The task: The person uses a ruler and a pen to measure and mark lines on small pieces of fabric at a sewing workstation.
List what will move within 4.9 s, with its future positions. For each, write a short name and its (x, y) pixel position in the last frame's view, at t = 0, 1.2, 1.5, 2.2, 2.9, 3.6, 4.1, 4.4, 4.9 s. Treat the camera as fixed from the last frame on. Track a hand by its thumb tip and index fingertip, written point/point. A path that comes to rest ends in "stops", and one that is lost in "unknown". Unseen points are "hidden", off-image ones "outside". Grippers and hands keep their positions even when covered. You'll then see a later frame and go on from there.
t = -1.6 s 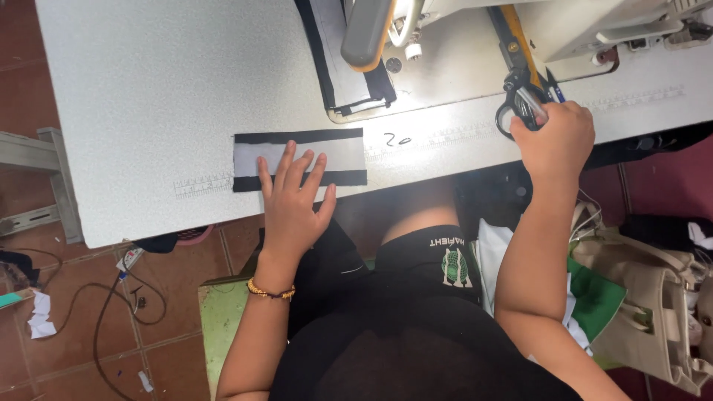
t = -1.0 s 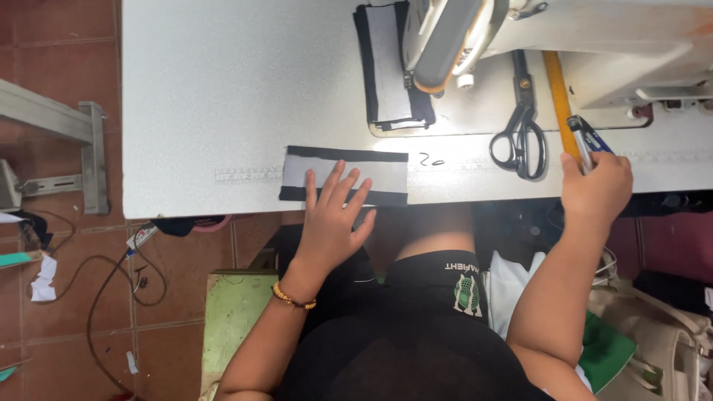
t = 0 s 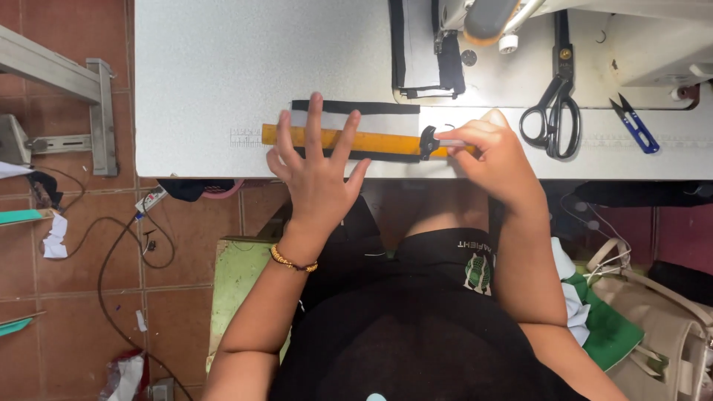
grey fabric strip with black edges: (355, 130) (356, 147) stops
yellow ruler: (373, 141) (406, 169) (407, 168) (407, 167) (407, 167) (440, 162) (453, 165) (439, 169) (419, 172)
silver pen with black topper: (455, 143) (426, 172) (423, 172) (423, 171) (422, 169) (459, 160) (463, 162) (457, 168) (456, 172)
left hand: (362, 155)/(359, 116) (372, 177)/(376, 164) (370, 178)/(374, 166) (369, 180)/(375, 168) (349, 178)/(357, 163) (378, 175)/(383, 163) (386, 174)/(387, 161) (387, 174)/(385, 165) (370, 164)/(371, 172)
right hand: (447, 150)/(437, 141) (415, 179)/(416, 162) (414, 176)/(415, 162) (417, 177)/(414, 166) (416, 176)/(416, 166) (443, 175)/(445, 153) (439, 176)/(446, 158) (446, 176)/(437, 164) (423, 183)/(431, 166)

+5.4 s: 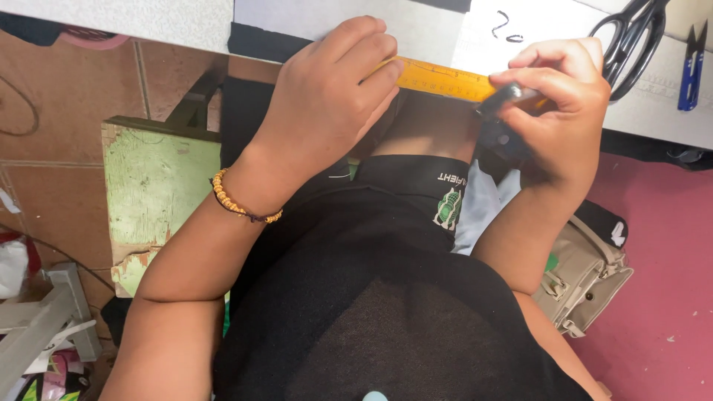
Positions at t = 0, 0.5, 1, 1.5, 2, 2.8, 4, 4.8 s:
yellow ruler: (462, 85) (454, 85) (451, 77) (454, 78) (457, 79) (450, 77) (478, 84) (480, 86)
silver pen with black topper: (521, 94) (521, 99) (491, 93) (494, 92) (483, 87) (466, 81) (498, 88) outside
left hand: (388, 60)/(382, 73) (396, 59)/(391, 69) (388, 51)/(390, 67) (396, 57)/(396, 64) (400, 60)/(401, 67) (337, 54)/(330, 59) (388, 103)/(440, 69) (379, 103)/(419, 69)
right hand: (507, 97)/(493, 78) (496, 101)/(485, 86) (470, 92)/(464, 73) (481, 92)/(463, 71) (438, 95)/(462, 63) (433, 86)/(450, 63) (455, 107)/(479, 55) outside

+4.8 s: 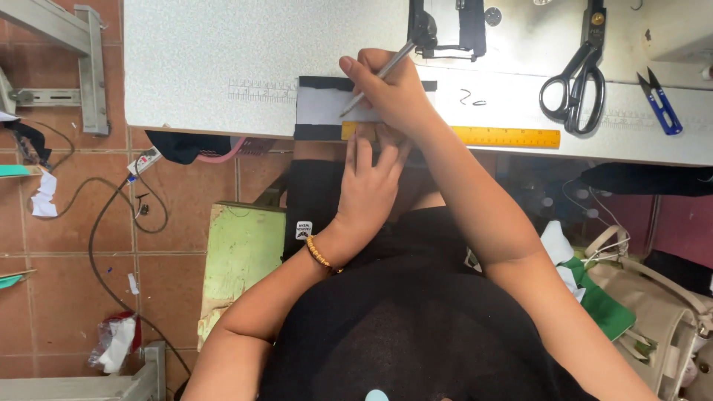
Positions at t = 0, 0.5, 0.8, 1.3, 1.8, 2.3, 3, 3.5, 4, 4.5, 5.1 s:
grey fabric strip with black edges: (362, 109) (362, 109) (362, 109) (362, 109) (362, 109) (316, 40) (332, 69) (355, 77) (359, 77) (388, 75) (373, 81)
yellow ruler: (451, 136) (449, 135) (451, 135) (452, 135) (455, 138) (471, 124) (558, 111) (477, 104) (438, 110) (358, 116) (347, 121)
silver pen with black topper: (381, 77) (373, 81) (360, 100) (452, 94) (490, 145) (532, 134) (587, 153) (489, 143) (456, 149) (371, 153) (420, 68)
left hand: (387, 157)/(407, 132) (380, 160)/(406, 130) (382, 161)/(399, 135) (378, 162)/(415, 131) (400, 160)/(412, 131) (372, 88)/(348, 29) (365, 95)/(368, 84) (375, 123)/(372, 104) (329, 104)/(322, 58) (342, 107)/(349, 95) (364, 120)/(344, 80)
right hand: (344, 60)/(375, 90) (335, 74)/(371, 96) (318, 101)/(357, 110) (404, 93)/(434, 114) (437, 148)/(449, 127) (478, 126)/(492, 122) (573, 129)/(563, 120) (480, 114)/(467, 119) (437, 120)/(426, 126) (370, 115)/(364, 105) (385, 79)/(370, 70)

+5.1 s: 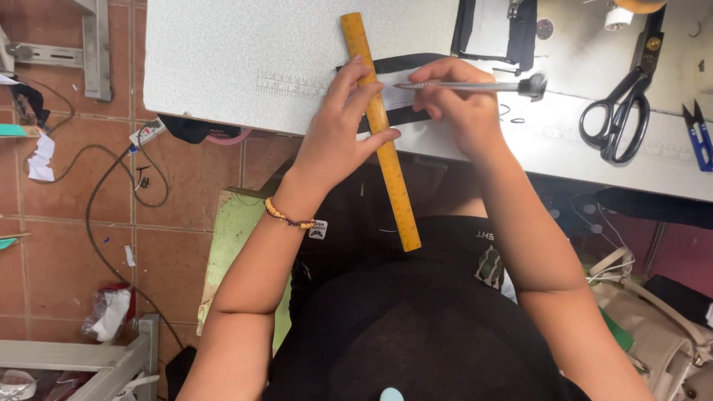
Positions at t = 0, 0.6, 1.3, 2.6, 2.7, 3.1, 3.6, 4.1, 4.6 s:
grey fabric strip with black edges: (410, 89) (410, 89) (410, 89) (384, 117) (385, 114) (384, 85) (385, 80) (385, 87) (364, 93)
yellow ruler: (381, 131) (386, 138) (389, 143) (508, 114) (519, 117) (473, 138) (468, 119) (484, 112) (467, 121)
silver pen with black topper: (468, 86) (453, 81) (445, 91) (542, 185) (565, 169) (516, 184) (507, 144) (510, 138) (487, 148)
left hand: (398, 132)/(383, 89) (388, 135)/(389, 90) (393, 136)/(391, 96) (368, 108)/(374, 80) (359, 114)/(371, 97) (363, 142)/(360, 81) (381, 119)/(364, 55) (394, 127)/(390, 107) (372, 125)/(373, 115)
right hand: (428, 93)/(413, 82) (414, 92)/(403, 101) (411, 97)/(402, 102) (544, 157)/(539, 160) (546, 156)/(562, 159) (487, 160)/(508, 164) (481, 132)/(497, 138) (480, 128)/(506, 127) (469, 135)/(486, 141)

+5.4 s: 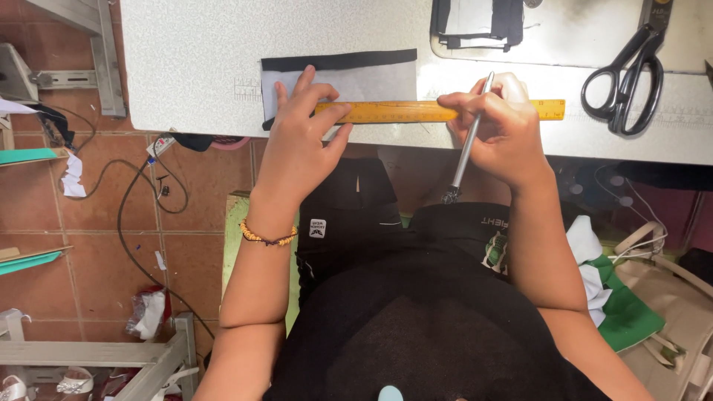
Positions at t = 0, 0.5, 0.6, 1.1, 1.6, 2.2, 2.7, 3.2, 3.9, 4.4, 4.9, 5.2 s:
grey fabric strip with black edges: (340, 87) (340, 87) (340, 87) (334, 87) (283, 70) (307, 37) outside outside (483, 18) (486, 8) stops
yellow ruler: (439, 111) (438, 111) (437, 112) (433, 109) (436, 129) (703, 30) (698, 60) stops
silver pen with black topper: (471, 135) (469, 135) (468, 135) (461, 131) (467, 154) (676, 111) (532, 78) (539, 74) (533, 74) outside outside outside
blue thread snips: (710, 76) (710, 76) (710, 76) (710, 76) (710, 76) (710, 76) (710, 76) (710, 76) (710, 76) (710, 76) (710, 76) (633, 90)
black fabric pieces: hidden hidden hidden hidden hidden hidden hidden hidden hidden (351, 189) (374, 209) (442, 88)
left hand: (346, 122)/(350, 117) (348, 122)/(350, 117) (348, 120)/(351, 117) (336, 127)/(347, 109) (304, 150)/(276, 84) (347, 76)/(297, 77) outside outside outside (383, 191)/(385, 158) (373, 233)/(391, 245) (377, 170)/(464, 127)
right hand: (456, 120)/(464, 129) (454, 117)/(442, 105) (452, 119)/(443, 107) (453, 119)/(461, 126) (443, 153)/(442, 110) (707, 103)/(697, 86) (515, 57)/(518, 61) (516, 51)/(525, 59) (522, 66)/(527, 48) outside outside outside

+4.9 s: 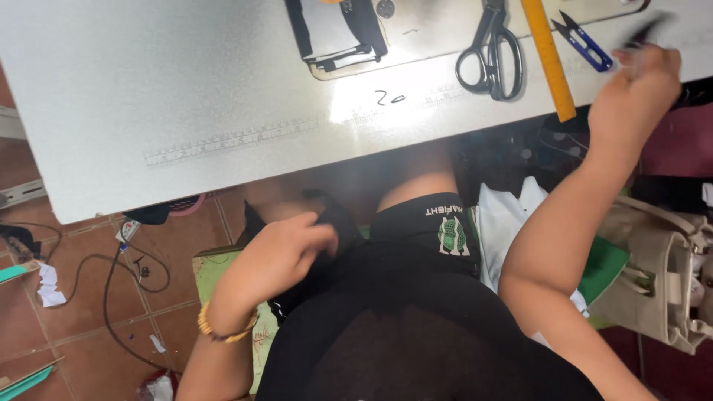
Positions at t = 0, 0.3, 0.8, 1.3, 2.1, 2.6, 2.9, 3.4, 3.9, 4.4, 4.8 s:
grey fabric strip with black edges: (332, 25) (332, 25) (332, 25) (332, 25) (332, 25) (332, 25) (332, 25) (332, 25) (332, 25) (332, 25) (324, 74)
silver pen with black topper: (641, 47) (587, 23) (362, 127) (439, 70) (442, 22) (431, 52) stops
blue thread snips: (584, 43) (513, 69) (374, 119) (393, 126) (358, 126) (337, 127) (316, 142) (314, 144) (349, 144) (385, 144) (386, 78)
black fabric pieces: (301, 228) (265, 110) (236, 99) (252, 128) (241, 129) (259, 130) (281, 140) (300, 139) (323, 159) (300, 162) (231, 165)
left hand: (306, 250)/(326, 257) (249, 193)/(290, 136) (245, 150)/(229, 68) (272, 169)/(216, 71) (261, 159)/(203, 71) (279, 166)/(226, 71) (309, 182)/(246, 69) (325, 176)/(267, 66) (312, 159)/(311, 153) (281, 154)/(264, 103) (226, 182)/(180, 109)
right hand: (639, 80)/(620, 61) (590, 30)/(594, 38) (368, 130)/(371, 112) (400, 76)/(407, 88) (421, 37)/outside (337, 125)/(344, 119) (320, 136)/(330, 136) (332, 135)/(320, 138) (342, 128)/(340, 123) (353, 141)/(368, 155) (364, 64)/(367, 85)

